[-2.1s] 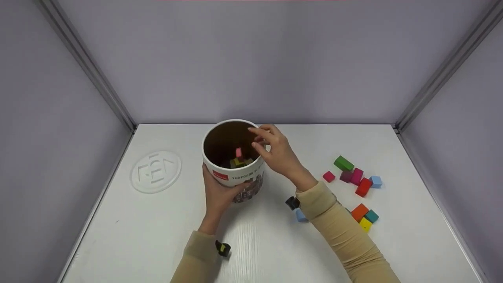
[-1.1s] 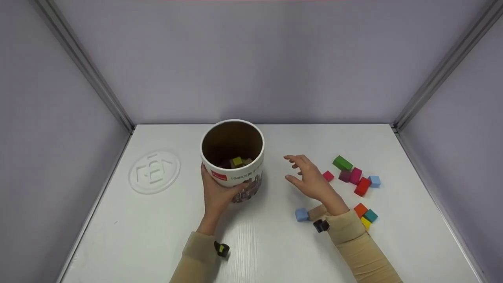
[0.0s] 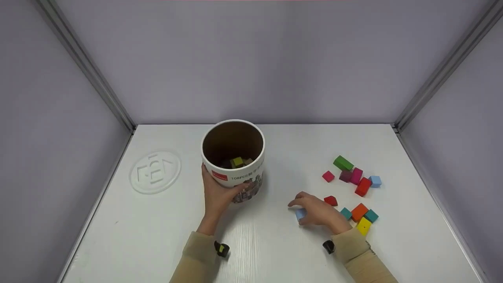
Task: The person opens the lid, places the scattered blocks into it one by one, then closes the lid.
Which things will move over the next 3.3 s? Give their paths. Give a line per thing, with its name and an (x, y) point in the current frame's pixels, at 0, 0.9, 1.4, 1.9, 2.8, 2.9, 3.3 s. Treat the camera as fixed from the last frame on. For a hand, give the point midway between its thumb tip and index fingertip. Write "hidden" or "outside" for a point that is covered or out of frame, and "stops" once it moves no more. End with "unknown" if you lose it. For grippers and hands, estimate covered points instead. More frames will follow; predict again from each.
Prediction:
light blue cube: (301, 215) (299, 212) (297, 196) (285, 170) (256, 145) (256, 145) hidden
right hand: (292, 215) (295, 214) (293, 197) (281, 171) (254, 145) stops

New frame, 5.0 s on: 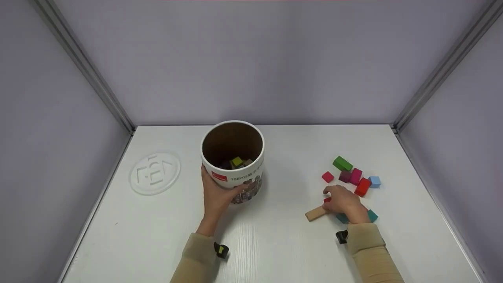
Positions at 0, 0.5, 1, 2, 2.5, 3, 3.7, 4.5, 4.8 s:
small red block: (328, 200) (328, 202) (328, 202) (325, 188) (311, 169) (288, 149) (254, 145) hidden hidden
right hand: (323, 200) (324, 201) (326, 203) (323, 190) (309, 171) (285, 151) (253, 145) (286, 166) (295, 185)

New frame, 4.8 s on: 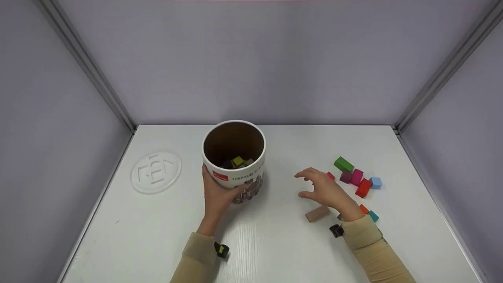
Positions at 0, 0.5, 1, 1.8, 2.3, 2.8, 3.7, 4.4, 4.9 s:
long natural wood block: (317, 214) (317, 214) (314, 215) (313, 211) (307, 194) (296, 170) (267, 138) (240, 150) hidden
right hand: (296, 186) (305, 213) (312, 215) (311, 211) (304, 195) (296, 173) (267, 142) (253, 142) (281, 140)

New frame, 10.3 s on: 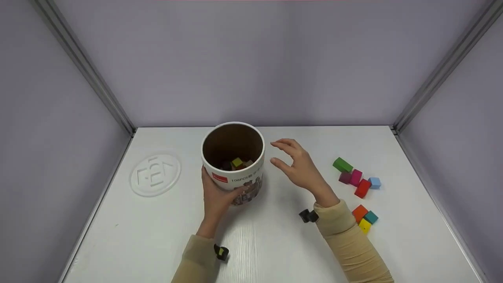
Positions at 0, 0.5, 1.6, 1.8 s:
right hand: (270, 152) (296, 159) (329, 165) (331, 166)

